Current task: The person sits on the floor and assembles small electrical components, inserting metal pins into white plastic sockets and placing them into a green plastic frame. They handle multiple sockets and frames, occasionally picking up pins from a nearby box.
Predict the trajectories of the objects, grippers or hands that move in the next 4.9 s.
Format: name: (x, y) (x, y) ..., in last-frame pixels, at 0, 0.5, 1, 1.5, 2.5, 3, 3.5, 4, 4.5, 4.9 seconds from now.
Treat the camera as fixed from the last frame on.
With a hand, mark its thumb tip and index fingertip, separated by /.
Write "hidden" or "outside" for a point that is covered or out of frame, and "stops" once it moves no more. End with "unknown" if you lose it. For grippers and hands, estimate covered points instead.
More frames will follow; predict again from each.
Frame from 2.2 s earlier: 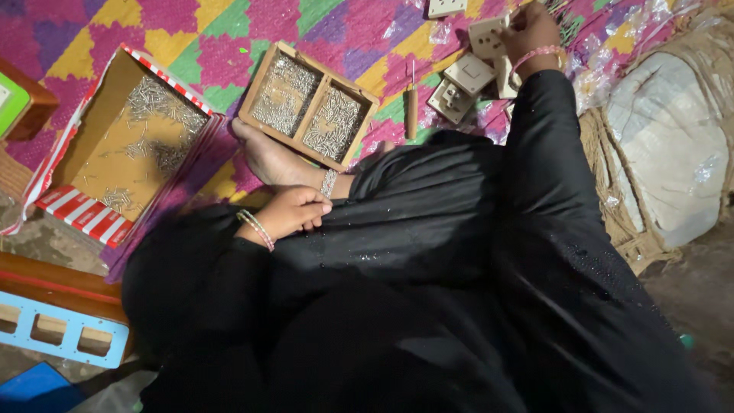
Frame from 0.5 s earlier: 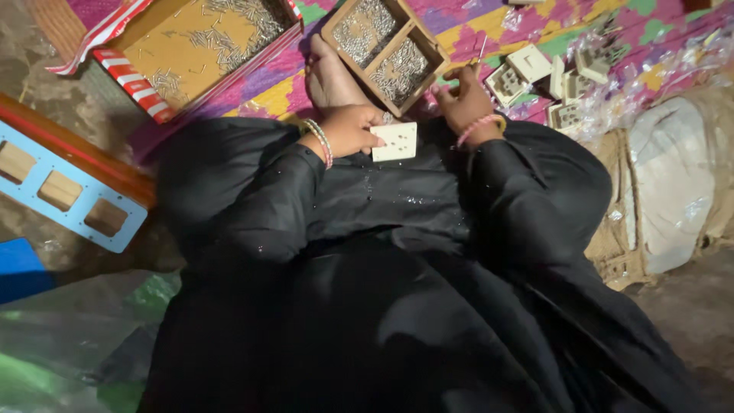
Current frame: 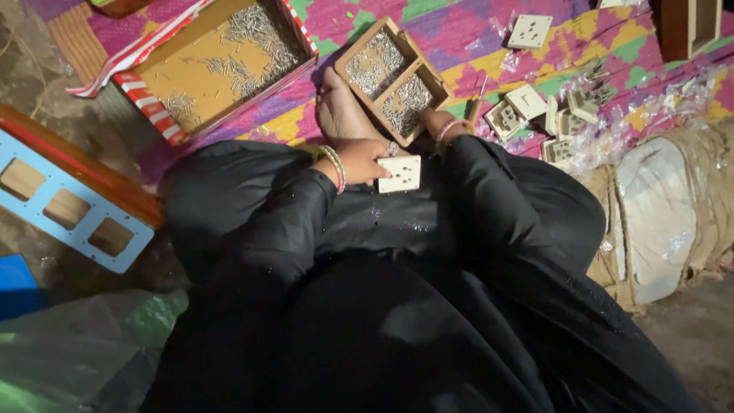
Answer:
white plastic socket: (399, 174) (401, 173) (401, 173) (402, 177) (416, 163) (400, 183) (393, 187) (378, 192) stops
wooden two-compartment screw tray: (392, 80) (418, 57) (396, 40) (369, 25) stops
wooden-handled screwdriver: (475, 103) (475, 103) (475, 103) (465, 110) (441, 128) (404, 142) (386, 154) (376, 157) stops
left hand: (388, 175)/(385, 166) (390, 176)/(388, 168) (391, 175)/(387, 167) (391, 177)/(385, 171) (397, 164)/(402, 157) (394, 168)/(386, 162) (376, 139)/(372, 137) (258, 50)/(248, 23) (269, 60)/(259, 44) (287, 78)/(268, 54)
right hand: (421, 114)/(423, 118) (447, 89)/(442, 94) (428, 69)/(422, 80) (433, 61)/(441, 53) (449, 147)/(426, 137) (406, 163)/(404, 165) (389, 177)/(392, 173) (374, 186)/(382, 170) (372, 192)/(380, 176) (370, 191)/(379, 176)

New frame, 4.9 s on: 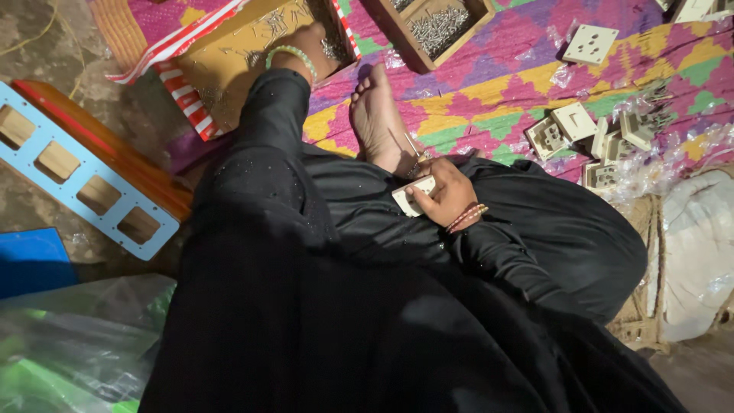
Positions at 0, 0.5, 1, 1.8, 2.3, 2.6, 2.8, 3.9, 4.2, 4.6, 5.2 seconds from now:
handful of metal screws: hidden hidden hidden hidden (315, 55) (312, 49) (314, 49) (328, 53) (332, 54) (315, 35) (299, 38)
left hand: (336, 63)/(319, 36) (336, 66)/(325, 58) (334, 69)/(330, 62) (330, 73)/(327, 72) (318, 45)/(323, 39) (312, 23)/(315, 28) (318, 24)/(321, 28) (348, 57)/(335, 45) (340, 45)/(337, 38) (323, 6)/(323, 14) (298, 11)/(296, 10)
right hand: (410, 190)/(421, 176) (411, 190)/(422, 173) (409, 188)/(421, 172) (410, 188)/(422, 166) (408, 186)/(420, 170) (408, 186)/(419, 168) (408, 186)/(420, 169) (411, 183)/(425, 159) (411, 183)/(427, 155) (409, 183)/(425, 154) (408, 188)/(421, 159)

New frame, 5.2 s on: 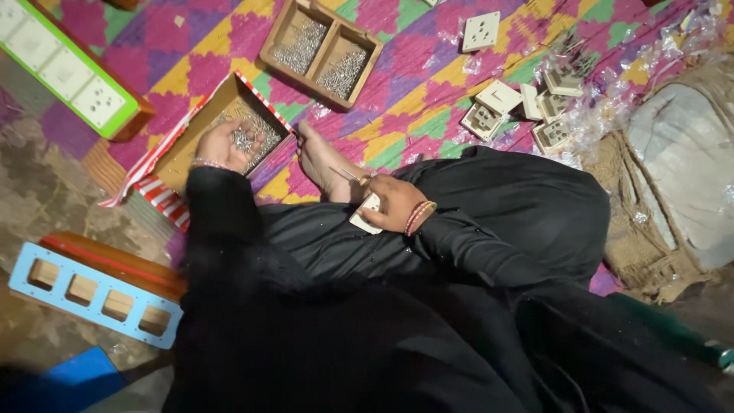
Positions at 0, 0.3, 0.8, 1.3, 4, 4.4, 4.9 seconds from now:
white plastic socket: (368, 215) (373, 218) (385, 220) (393, 217) hidden (468, 142) (445, 178)
wooden-handled screwdriver: (359, 179) (361, 187) (377, 191) hidden hidden hidden hidden
handful of metal screws: (244, 139) (233, 143) (224, 148) (339, 104) hidden hidden hidden
left hand: (235, 122)/(234, 121) (222, 127)/(224, 124) (207, 137)/(215, 132) (331, 82)/(337, 80) (648, 35)/(657, 10) (454, 114)/(452, 107) (419, 259)/(410, 260)
right hand: (363, 214)/(365, 187) (364, 218)/(369, 192) (377, 220)/(379, 200) (387, 213)/(389, 196) (452, 154)/(454, 139) (464, 136)/(468, 114) (440, 167)/(452, 158)

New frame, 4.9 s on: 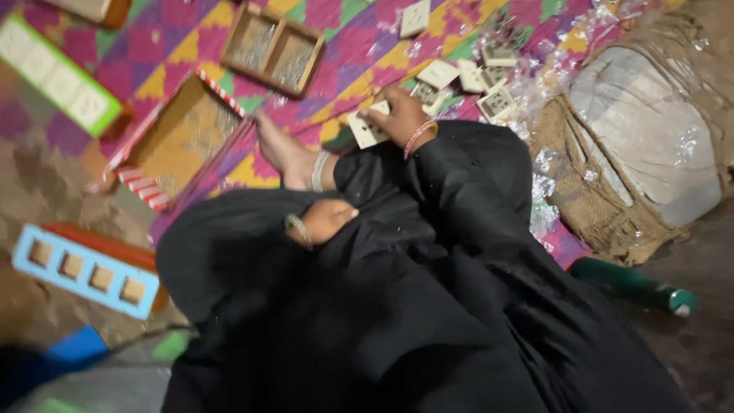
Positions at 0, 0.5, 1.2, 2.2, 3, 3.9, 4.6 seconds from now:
white plastic socket: (370, 125) (353, 178) (341, 180) (353, 144) (349, 136) (336, 145) (348, 131)
wooden-handled screwdriver: hidden (342, 144) (286, 172) (312, 158) (317, 156) (322, 152) (326, 150)
left hand: (354, 211)/(350, 215) (320, 165)/(327, 167) (278, 156)/(288, 155) (316, 161)/(309, 146) (318, 159)/(313, 154) (326, 156)/(327, 158) (329, 153)/(324, 154)
right hand: (363, 113)/(376, 105) (348, 163)/(354, 162) (341, 170)/(344, 165) (346, 156)/(347, 133) (344, 148)/(350, 128) (338, 155)/(339, 131) (347, 135)/(354, 115)

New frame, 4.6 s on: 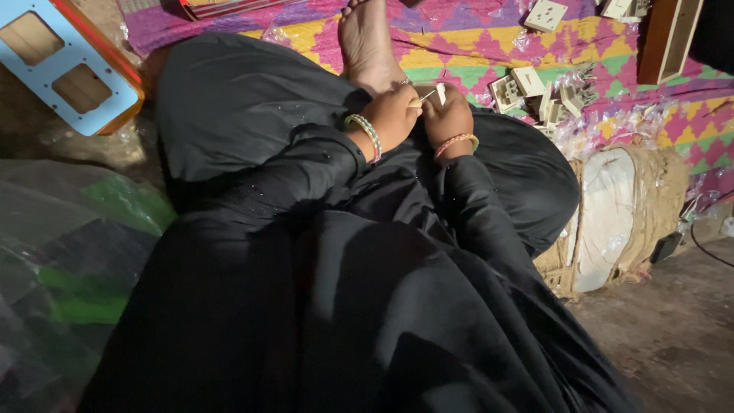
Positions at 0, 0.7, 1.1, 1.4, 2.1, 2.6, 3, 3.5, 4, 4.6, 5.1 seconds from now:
white plastic socket: (431, 95) (452, 95) (447, 96) (443, 98) (434, 98) (432, 98) (443, 90) (460, 85) (421, 93) (436, 92) (441, 89)
wooden-handled screwdriver: (417, 101) (415, 97) (415, 96) (409, 98) (409, 98) (409, 96) (412, 94) (409, 84) (393, 69) (401, 72) (413, 92)
left hand: (419, 106)/(410, 102) (414, 102)/(406, 97) (413, 101)/(405, 96) (412, 103)/(405, 100) (410, 106)/(401, 94) (413, 101)/(404, 92) (413, 101)/(407, 96) (418, 105)/(408, 98) (407, 91)/(396, 82) (409, 90)/(398, 75) (414, 99)/(407, 91)
right hand: (429, 98)/(447, 84) (445, 90)/(452, 89) (437, 94)/(450, 86) (430, 101)/(447, 85) (423, 107)/(444, 84) (424, 105)/(441, 84) (444, 83)/(457, 74) (462, 80)/(459, 72) (428, 98)/(432, 80) (430, 97)/(442, 92) (439, 91)/(456, 89)

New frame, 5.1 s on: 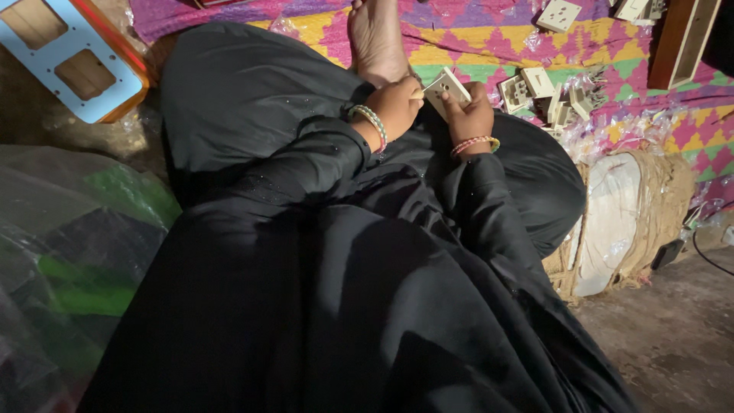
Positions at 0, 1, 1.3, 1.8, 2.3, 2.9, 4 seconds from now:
white plastic socket: (447, 92) (442, 94) (442, 93) (426, 102) (437, 94) (463, 86) (450, 95)
wooden-handled screwdriver: (420, 93) (415, 93) (416, 94) (409, 94) (415, 92) (413, 74) (419, 79)
right hand: (445, 93)/(461, 92) (439, 100)/(456, 92) (438, 102)/(456, 92) (424, 116)/(441, 100) (433, 101)/(452, 96) (465, 86)/(474, 85) (442, 97)/(460, 90)

